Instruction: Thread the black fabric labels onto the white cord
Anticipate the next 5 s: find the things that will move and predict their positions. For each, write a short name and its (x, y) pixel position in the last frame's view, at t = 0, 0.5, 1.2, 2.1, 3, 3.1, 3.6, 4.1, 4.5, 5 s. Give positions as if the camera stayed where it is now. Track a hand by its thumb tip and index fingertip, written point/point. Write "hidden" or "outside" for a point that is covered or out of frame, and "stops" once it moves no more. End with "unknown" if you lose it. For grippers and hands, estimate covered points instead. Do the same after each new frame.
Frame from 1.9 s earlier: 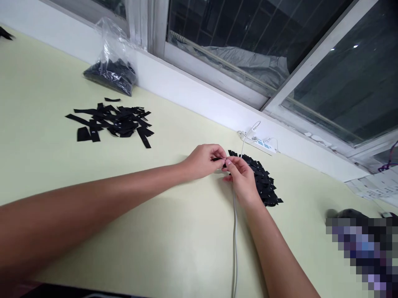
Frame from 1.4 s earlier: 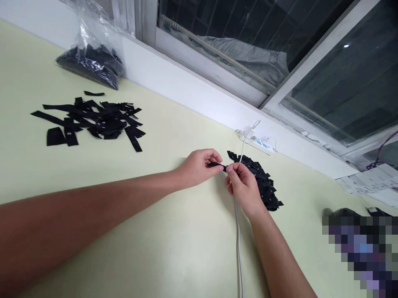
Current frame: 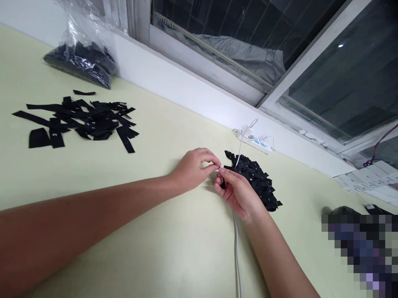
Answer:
black fabric strip: (223, 180) (221, 168) (213, 174) hidden (215, 170) (215, 170) (218, 180) (213, 181) (220, 176) (220, 176)
left hand: (216, 166)/(221, 169) (218, 169)/(222, 171) (208, 176)/(215, 180) (207, 175)/(211, 179) (209, 171)/(214, 174) (209, 171)/(214, 174) (213, 169)/(215, 172) (214, 168)/(216, 171) (215, 168)/(216, 171) (209, 174)/(212, 175)
right hand: (219, 169)/(218, 171) (217, 169)/(218, 171) (215, 178)/(210, 178) (213, 178)/(206, 176) (214, 176)/(211, 177) (213, 175)/(211, 176) (215, 169)/(214, 178) (214, 170)/(217, 180) (220, 168)/(221, 177) (220, 169)/(222, 175)

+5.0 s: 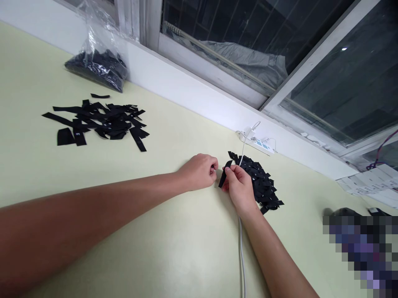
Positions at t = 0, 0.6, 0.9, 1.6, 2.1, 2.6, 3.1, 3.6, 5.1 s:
black fabric strip: (225, 174) (224, 172) (224, 172) (222, 171) (221, 172) (222, 170) (222, 172) (223, 170) (215, 152)
left hand: (214, 172)/(216, 173) (221, 164)/(227, 165) (222, 169)/(224, 169) (222, 167)/(223, 168) (221, 168)/(221, 165) (225, 168)/(227, 166) (224, 165)/(222, 164) (223, 166)/(224, 166) (218, 154)/(216, 154)
right hand: (225, 167)/(226, 173) (225, 166)/(227, 172) (225, 167)/(225, 171) (222, 169)/(219, 168) (222, 170)/(218, 168) (223, 169)/(220, 165) (223, 167)/(220, 167) (223, 169)/(220, 170) (228, 170)/(225, 168)

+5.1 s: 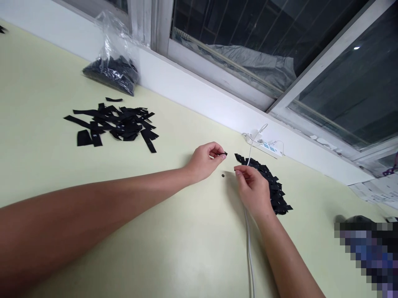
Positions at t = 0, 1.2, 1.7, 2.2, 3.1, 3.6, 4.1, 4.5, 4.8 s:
black fabric strip: (223, 154) (227, 157) (227, 156) (238, 178) (234, 173) (232, 172) (232, 172) (232, 170) (234, 168)
left hand: (226, 156)/(223, 156) (228, 161)/(228, 161) (228, 160)/(228, 159) (230, 178)/(236, 184) (233, 174)/(234, 174) (233, 175)/(233, 175) (232, 176)/(231, 175) (233, 173)/(231, 173) (231, 166)/(229, 166)
right hand: (236, 172)/(232, 170) (227, 179)/(223, 180) (227, 180)/(225, 180) (243, 170)/(244, 168) (240, 173)/(238, 171) (236, 176)/(236, 173) (234, 176)/(236, 172) (236, 174)/(238, 169) (235, 174)/(237, 169)

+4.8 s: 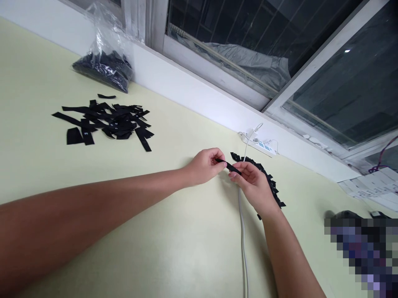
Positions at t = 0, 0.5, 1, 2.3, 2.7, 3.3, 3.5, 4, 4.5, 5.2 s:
black fabric strip: (144, 141) (144, 141) (144, 141) hidden (162, 144) (168, 149) (171, 139) (226, 170) (230, 167) (231, 169)
left hand: (227, 165)/(225, 165) (226, 164)/(225, 161) (230, 165)/(231, 155) (157, 144)/(154, 147) (164, 148)/(168, 149) (164, 148)/(158, 149) (168, 140)/(167, 142) (222, 169)/(222, 165) (225, 166)/(230, 168) (227, 166)/(234, 168)
right hand: (231, 173)/(233, 168) (234, 169)/(234, 166) (273, 174)/(277, 170) (238, 170)/(251, 184) (237, 170)/(250, 184) (236, 171)/(249, 184) (236, 171)/(249, 184) (226, 170)/(222, 167) (235, 164)/(239, 168) (234, 167)/(234, 169)

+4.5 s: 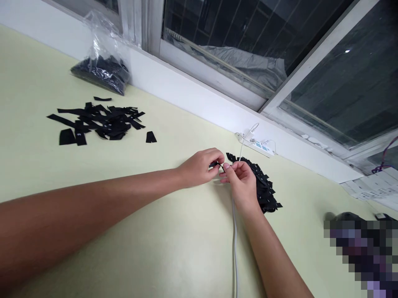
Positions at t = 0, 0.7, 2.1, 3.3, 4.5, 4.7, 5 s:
left hand: (217, 166)/(222, 168) (218, 166)/(226, 168) (216, 173)/(219, 174) (218, 157)/(222, 158) (221, 167)/(222, 169) (219, 168)/(220, 170) (216, 167)/(218, 169)
right hand: (226, 164)/(231, 168) (226, 167)/(226, 169) (218, 174)/(218, 173) (223, 167)/(224, 170) (223, 171)/(221, 167) (222, 171)/(219, 167) (220, 172)/(217, 167)

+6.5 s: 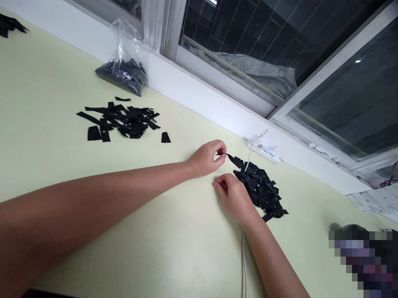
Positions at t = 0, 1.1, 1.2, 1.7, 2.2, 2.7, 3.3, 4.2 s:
black fabric strip: (230, 157) (234, 180) (234, 180) (230, 171) (237, 176) (247, 173) hidden hidden
short folded black fabric label: (165, 137) (165, 137) (165, 137) (165, 137) (165, 137) (165, 137) (165, 137) (181, 140)
left hand: (223, 156)/(224, 157) (230, 173)/(231, 177) (231, 173)/(231, 177) (230, 172)/(230, 174) (228, 174)/(229, 176) (232, 174)/(235, 168) (231, 173)/(228, 170) (180, 138)/(182, 140)
right hand: (216, 183)/(217, 186) (235, 173)/(237, 172) (235, 174)/(236, 172) (233, 175)/(241, 170) (231, 175)/(239, 171) (247, 171)/(251, 168) (281, 175)/(287, 181) (249, 171)/(260, 186)

